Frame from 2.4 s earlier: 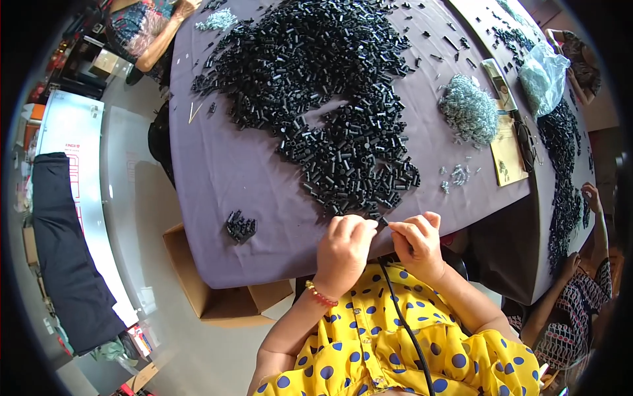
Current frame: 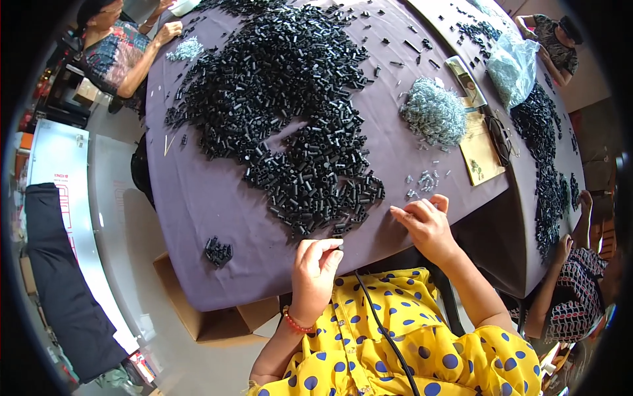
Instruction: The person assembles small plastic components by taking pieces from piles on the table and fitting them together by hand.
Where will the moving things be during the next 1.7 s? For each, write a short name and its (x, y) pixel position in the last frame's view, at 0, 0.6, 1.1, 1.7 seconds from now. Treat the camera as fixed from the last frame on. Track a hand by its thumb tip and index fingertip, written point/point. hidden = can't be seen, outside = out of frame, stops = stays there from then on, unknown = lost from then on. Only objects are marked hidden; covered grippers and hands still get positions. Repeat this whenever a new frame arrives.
tiny silver metal spring: hidden (366, 233) (352, 239) hidden
right hand: (408, 222)/(396, 212) (372, 232)/(371, 226) (357, 239)/(353, 233) (353, 240)/(349, 231)

